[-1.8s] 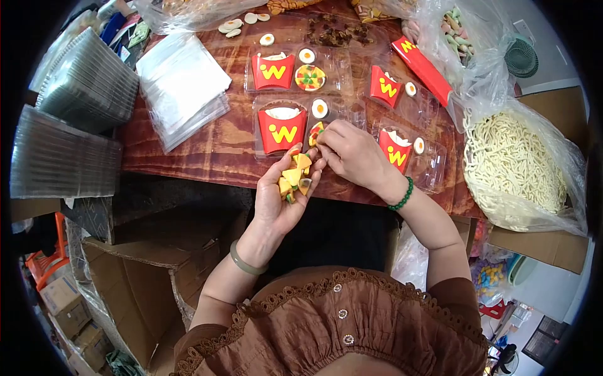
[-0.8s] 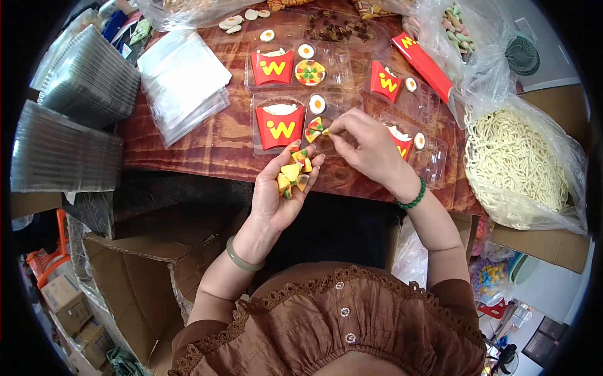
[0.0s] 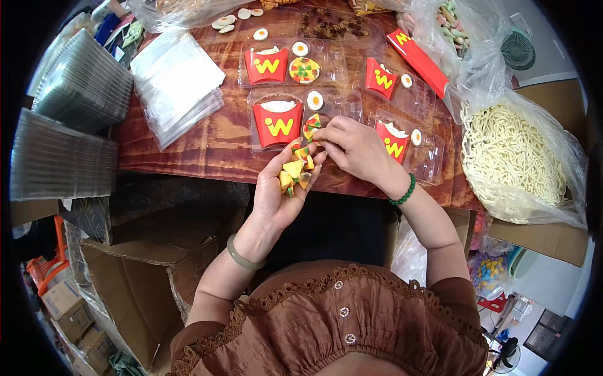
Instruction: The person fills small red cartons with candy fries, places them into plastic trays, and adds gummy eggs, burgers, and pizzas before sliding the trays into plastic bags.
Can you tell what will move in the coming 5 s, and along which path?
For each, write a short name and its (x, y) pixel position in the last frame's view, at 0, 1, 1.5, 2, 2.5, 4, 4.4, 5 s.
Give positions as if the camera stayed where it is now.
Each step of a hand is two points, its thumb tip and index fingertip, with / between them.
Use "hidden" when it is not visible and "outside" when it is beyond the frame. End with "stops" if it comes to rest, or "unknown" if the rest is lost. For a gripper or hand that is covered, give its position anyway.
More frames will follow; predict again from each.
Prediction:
gummy pizza slice: (309, 163) (311, 164) (319, 166) (334, 131) (329, 131) (332, 130) stops
left hand: (285, 146)/(305, 140) (291, 146)/(308, 141) (292, 147)/(310, 142) (294, 149)/(309, 144) (295, 147)/(314, 142) (303, 144)/(319, 139) unknown
right hand: (328, 143)/(322, 135) (333, 137)/(329, 130) (331, 164)/(323, 155) (349, 140)/(342, 134) (340, 139)/(335, 131) (342, 127)/(338, 120) (338, 134)/(339, 129) (450, 233)/(446, 228)

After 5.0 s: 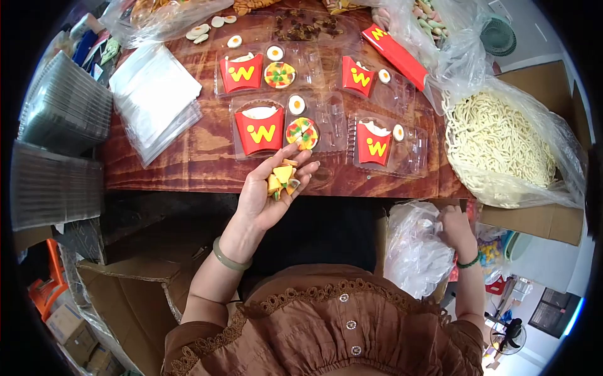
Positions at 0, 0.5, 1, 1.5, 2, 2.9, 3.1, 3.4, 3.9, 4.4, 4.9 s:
bunch of gummy pizza slices: (283, 179) (282, 179) (284, 178) (350, 153) (375, 129) (366, 139) (364, 126) (359, 111) (360, 110) (365, 120) (358, 132)
gummy pizza slice: hidden hidden hidden (361, 132) (385, 117) (374, 125) (395, 102) (381, 91) stops
gummy pizza slice: hidden hidden hidden hidden hidden hidden hidden hidden hidden (389, 90) (512, 207)
left hand: (281, 152)/(300, 144) (279, 151)/(297, 143) (280, 149)/(299, 142) (348, 119)/(366, 128) (384, 109)/(392, 114) (376, 117)/(382, 118) (375, 106)/(377, 108) (370, 88)/(372, 94) (345, 75)/(383, 93) (359, 87)/(387, 104) (355, 105)/(379, 111)
right hand: (440, 224)/(435, 220) (319, 138)/(316, 131) (319, 135)/(314, 125) (384, 138)/(379, 134) (405, 114)/(400, 111) (393, 130)/(391, 118) (410, 99)/(405, 96) (392, 83)/(392, 80) (391, 89)/(386, 84) (395, 89)/(387, 87) (515, 216)/(517, 210)

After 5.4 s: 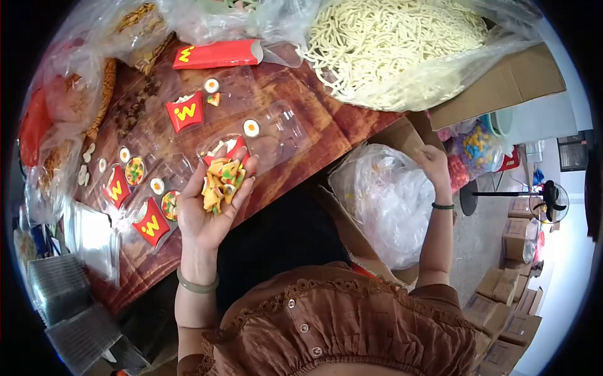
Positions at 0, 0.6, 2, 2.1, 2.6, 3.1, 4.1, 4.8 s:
bunch of gummy pizza slices: (222, 183) (225, 164) (177, 147) (180, 147) (179, 152) (179, 153) (185, 154) (190, 149)
gummy pizza slice: hidden (240, 149) (203, 107) stops
gummy pizza slice: hidden hidden hidden (189, 119) (209, 109) (210, 114) stops
left hand: (198, 165)/(227, 147) (199, 149)/(222, 125) (163, 132)/(176, 119) (165, 132)/(179, 118) (165, 135)/(178, 124) (166, 136)/(178, 125) (173, 134)/(187, 125) (179, 128)/(195, 118)
right hand: (417, 150)/(416, 149) (251, 149)/(241, 137) (206, 108)/(206, 103) (200, 113)/(200, 110) (211, 105)/(213, 102) (211, 110)/(212, 105) (231, 111)/(222, 109) (219, 103)/(217, 98)

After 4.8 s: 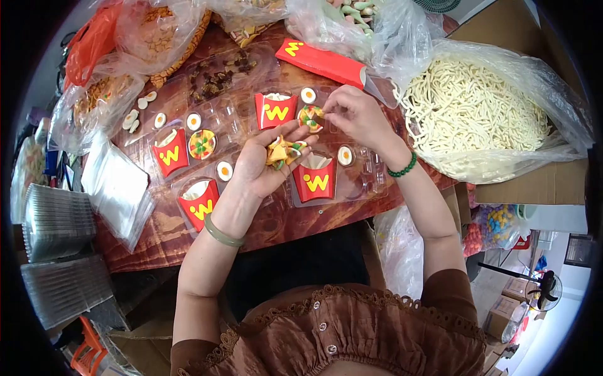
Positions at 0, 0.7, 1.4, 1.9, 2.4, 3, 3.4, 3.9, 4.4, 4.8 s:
bunch of gummy pizza slices: (284, 151) (279, 146) (287, 159) (286, 174) (311, 208) (322, 221) stops
gummy pizza slice: hidden hidden (300, 147) (299, 160) (342, 169) (347, 164) stops
gummy pizza slice: hidden hidden hidden hidden hidden hidden (336, 216) (342, 170) stops
left hand: (281, 125)/(299, 123) (271, 120)/(291, 114) (282, 134)/(302, 130) (281, 148)/(300, 142) (306, 180)/(330, 174) (318, 197)/(336, 190) stops
right hand: (328, 119)/(329, 113) (325, 124)/(322, 118) (323, 112)/(326, 109) (320, 113)/(324, 108) (348, 174)/(348, 170) (351, 173)/(356, 166) (342, 210)/(341, 206) (352, 167)/(351, 160) (350, 171)/(350, 165) (306, 151)/(305, 143)

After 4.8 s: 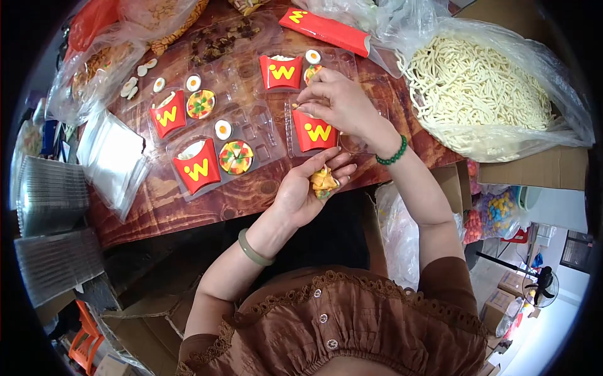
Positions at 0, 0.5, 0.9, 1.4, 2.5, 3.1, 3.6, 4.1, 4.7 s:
bunch of gummy pizza slices: (323, 182) (323, 182) (328, 195) (381, 190) (314, 182) (318, 175) (316, 183) (316, 181) (326, 188)
gummy pizza slice: hidden hidden hidden hidden hidden hidden (363, 146) (365, 141) (354, 164)
left hand: (322, 152)/(339, 149) (322, 153)/(340, 149) (335, 168)/(348, 162) (387, 159)/(397, 155) (310, 154)/(326, 146) (310, 147)/(328, 137) (318, 156)/(333, 147) (318, 155)/(332, 147) (336, 158)/(346, 156)
right hand: (308, 108)/(307, 99) (326, 107)/(329, 103) (534, 256)/(532, 257) (475, 195)/(473, 192) (353, 141)/(350, 134) (353, 160)/(350, 146) (368, 152)/(366, 146) (370, 140)/(365, 136) (366, 159)/(362, 151)

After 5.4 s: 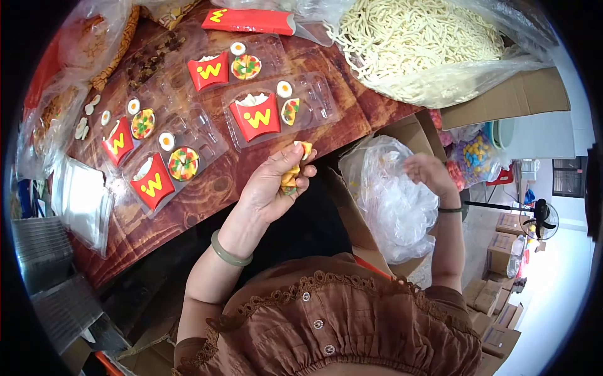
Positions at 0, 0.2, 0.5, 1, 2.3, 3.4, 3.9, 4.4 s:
bunch of gummy pizza slices: (290, 178) (302, 184) (286, 178) (276, 160) (282, 162) stops
gummy pizza slice: (304, 149) (324, 158) (306, 146) (295, 122) stops
gummy pizza slice: hidden hidden hidden (277, 148) (305, 115) stops
gummy pizza slice: hidden hidden hidden hidden (288, 148) (301, 109) (300, 104) (298, 103)
left hand: (296, 146)/(307, 147) (315, 157)/(321, 156) (293, 145)/(302, 145) (257, 136)/(281, 125) (275, 138)/(289, 131) stops
right hand: (407, 177)/(409, 172) (391, 167)/(390, 159) (316, 145)/(309, 135) (302, 122)/(303, 117) (314, 112)/(312, 107) (309, 109)/(307, 102) (308, 108)/(305, 101) (308, 107)/(298, 100)

